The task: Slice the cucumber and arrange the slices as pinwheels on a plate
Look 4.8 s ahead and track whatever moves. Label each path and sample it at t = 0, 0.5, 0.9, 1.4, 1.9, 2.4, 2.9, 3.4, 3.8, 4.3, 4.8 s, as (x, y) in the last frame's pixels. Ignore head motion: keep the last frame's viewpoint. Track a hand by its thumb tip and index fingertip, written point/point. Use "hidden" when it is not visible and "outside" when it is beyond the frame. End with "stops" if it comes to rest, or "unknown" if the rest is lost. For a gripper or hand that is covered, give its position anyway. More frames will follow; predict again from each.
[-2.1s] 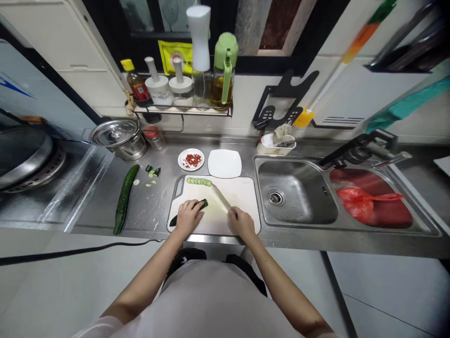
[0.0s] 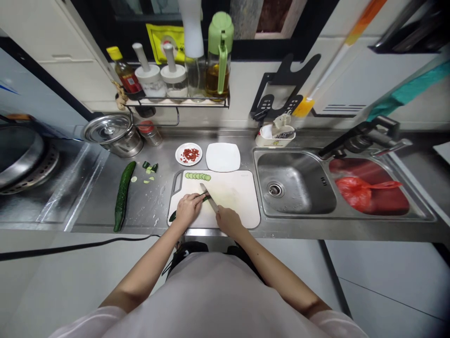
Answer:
kitchen knife with black handle: (212, 201) (213, 201) (209, 198) (205, 193) (204, 198) (216, 205) (230, 206) (236, 210) (219, 199) stops
round cucumber slice: hidden hidden hidden hidden hidden (220, 199) (229, 196) (229, 195) (225, 191) (221, 186) (216, 181)
left hand: (201, 201)/(205, 196) (201, 201)/(205, 195) (201, 201)/(206, 195) (201, 201)/(206, 196) (201, 201)/(205, 196) (200, 202)/(204, 194) (216, 198)/(219, 191) (230, 196)/(230, 195) (229, 196)/(229, 197) (211, 205)/(214, 197) (192, 210)/(192, 198)
right hand: (219, 212)/(218, 213) (220, 214)/(219, 214) (217, 210)/(216, 210) (213, 205)/(211, 204) (213, 205)/(211, 204) (226, 209)/(225, 207) (230, 209)/(234, 201) (227, 214)/(230, 205) (226, 206)/(228, 203) (227, 196)/(227, 196) (220, 177)/(219, 180)

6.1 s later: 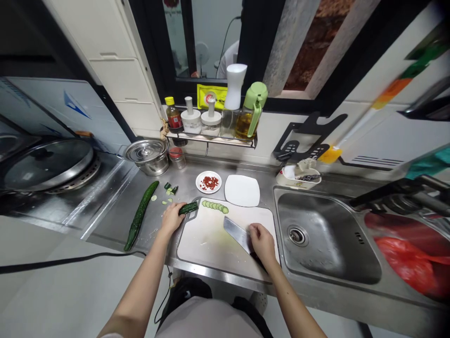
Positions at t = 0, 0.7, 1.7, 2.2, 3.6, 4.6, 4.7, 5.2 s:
kitchen knife with black handle: (245, 242) (249, 251) (275, 264) (272, 260) (246, 267) (244, 263) (245, 264) (248, 270)
round cucumber slice: (225, 210) (225, 210) (225, 212) hidden (219, 228) stops
left hand: (183, 214)/(186, 203) (186, 213)/(183, 202) (223, 213)/(223, 210) unknown
right hand: (252, 226)/(249, 228) (257, 254)/(254, 245) (266, 259)/(263, 251) (263, 252)/(263, 252) (248, 258)/(243, 256) (246, 258)/(240, 253) stops

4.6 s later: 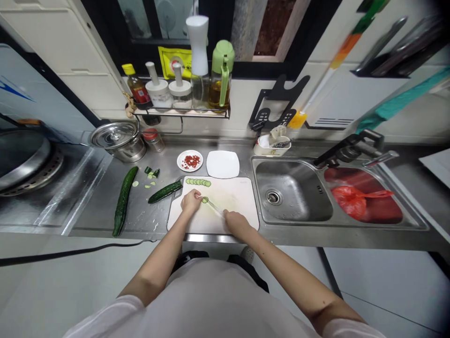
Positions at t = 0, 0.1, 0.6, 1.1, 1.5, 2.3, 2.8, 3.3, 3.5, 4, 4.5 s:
kitchen knife with black handle: (220, 211) (221, 212) (220, 212) (223, 214) (225, 216) (234, 212) (236, 212) (239, 205) (238, 206) (231, 210) (224, 212)
round cucumber slice: (205, 200) (205, 200) (205, 199) (205, 200) (205, 200) (191, 189) stops
round cucumber slice: (207, 184) (207, 184) (207, 184) (207, 184) (207, 184) (207, 184) (207, 184) (209, 183) (209, 184) (208, 199) (206, 199)
left hand: (201, 198)/(200, 195) (201, 198)/(200, 196) (201, 197)/(200, 196) (201, 197)/(200, 195) (201, 197)/(201, 195) (188, 191)/(189, 188) (192, 192)/(193, 189) (208, 184)/(209, 179) (209, 185)/(210, 183) (206, 198)/(205, 197) (201, 197)/(202, 195)
right hand: (231, 219)/(226, 217) (231, 219)/(226, 217) (230, 218)/(225, 217) (233, 222)/(228, 219) (237, 225)/(233, 223) (241, 218)/(239, 219) (243, 218)/(241, 218) (244, 212)/(242, 210) (244, 213)/(242, 209) (238, 216)/(237, 215) (233, 219)/(232, 218)

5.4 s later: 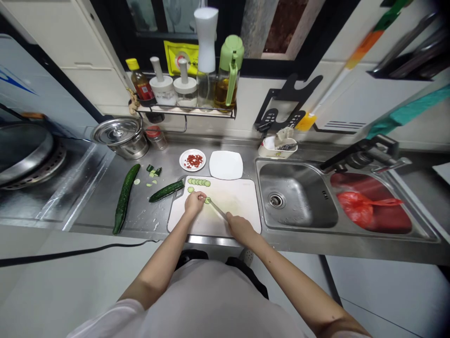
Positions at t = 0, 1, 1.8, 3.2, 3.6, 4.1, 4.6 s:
kitchen knife with black handle: (223, 214) (222, 213) (240, 212) (241, 208) (241, 207) (237, 208) (226, 214)
round cucumber slice: (208, 200) (208, 201) (209, 200) hidden hidden (190, 192) (190, 192)
round cucumber slice: (207, 183) (207, 183) (207, 183) (208, 183) (209, 185) (212, 199) (211, 199)
left hand: (203, 198)/(205, 197) (203, 199)/(206, 197) (206, 200)/(207, 198) (206, 185)/(207, 181) (208, 185)/(209, 184) (207, 195)/(209, 194) (207, 196)/(207, 194)
right hand: (233, 223)/(228, 220) (233, 222)/(227, 218) (246, 218)/(244, 217) (247, 216)/(245, 213) (247, 216)/(245, 212) (244, 216)/(242, 214) (236, 223)/(232, 220)

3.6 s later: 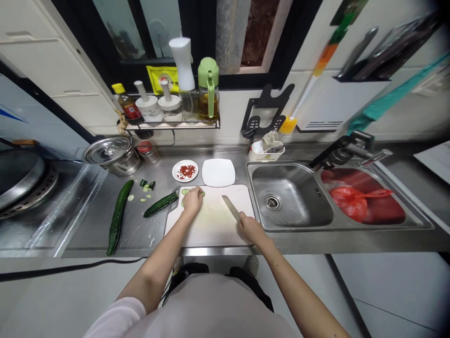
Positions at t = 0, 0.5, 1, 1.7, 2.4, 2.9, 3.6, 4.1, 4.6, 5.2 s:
kitchen knife with black handle: (236, 213) (232, 215) (221, 222) (219, 221) (218, 220) (220, 223) (237, 210) stops
round cucumber slice: (202, 194) (206, 207) (206, 208) (206, 207) (206, 207) (205, 207) (202, 206) (185, 206) stops
round cucumber slice: (198, 192) (198, 192) (198, 192) (198, 192) (198, 192) (198, 192) (198, 192) (198, 192) (197, 191) (206, 206)
left hand: (201, 194)/(202, 193) (201, 205)/(203, 203) (201, 205)/(202, 204) (201, 205)/(202, 203) (202, 205)/(202, 203) (201, 204)/(202, 203) (199, 206)/(200, 205) (182, 206)/(182, 204) (198, 193)/(198, 188) (202, 206)/(204, 205)
right hand: (242, 221)/(240, 218) (239, 222)/(237, 220) (231, 230)/(228, 227) (229, 231)/(225, 228) (228, 230)/(223, 226) (232, 235)/(227, 230) (243, 218)/(242, 215) stops

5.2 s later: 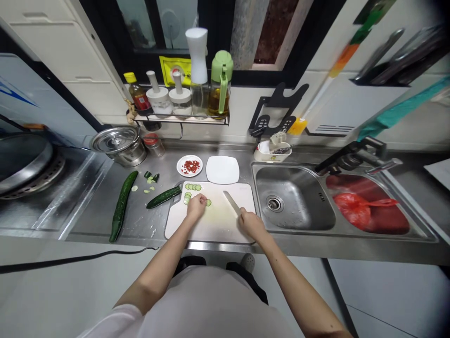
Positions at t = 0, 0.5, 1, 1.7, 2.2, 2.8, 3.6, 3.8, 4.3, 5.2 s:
kitchen knife with black handle: (236, 208) (224, 217) (222, 217) (221, 216) (220, 215) (220, 216) (236, 209) stops
round cucumber slice: (208, 202) (208, 202) (208, 202) (208, 202) (207, 202) (208, 202) (209, 201) (209, 202) (207, 207) (186, 202)
left hand: (205, 201)/(206, 200) (202, 200)/(204, 198) (202, 200)/(203, 198) (202, 200)/(204, 198) (202, 200)/(204, 198) (202, 200)/(204, 198) (207, 201)/(206, 198) (207, 202)/(207, 199) (203, 207)/(205, 206) (182, 203)/(184, 201)
right hand: (243, 217)/(241, 214) (232, 225)/(229, 223) (231, 225)/(228, 223) (229, 224)/(225, 222) (228, 223)/(224, 220) (230, 225)/(225, 221) (242, 218)/(240, 213) stops

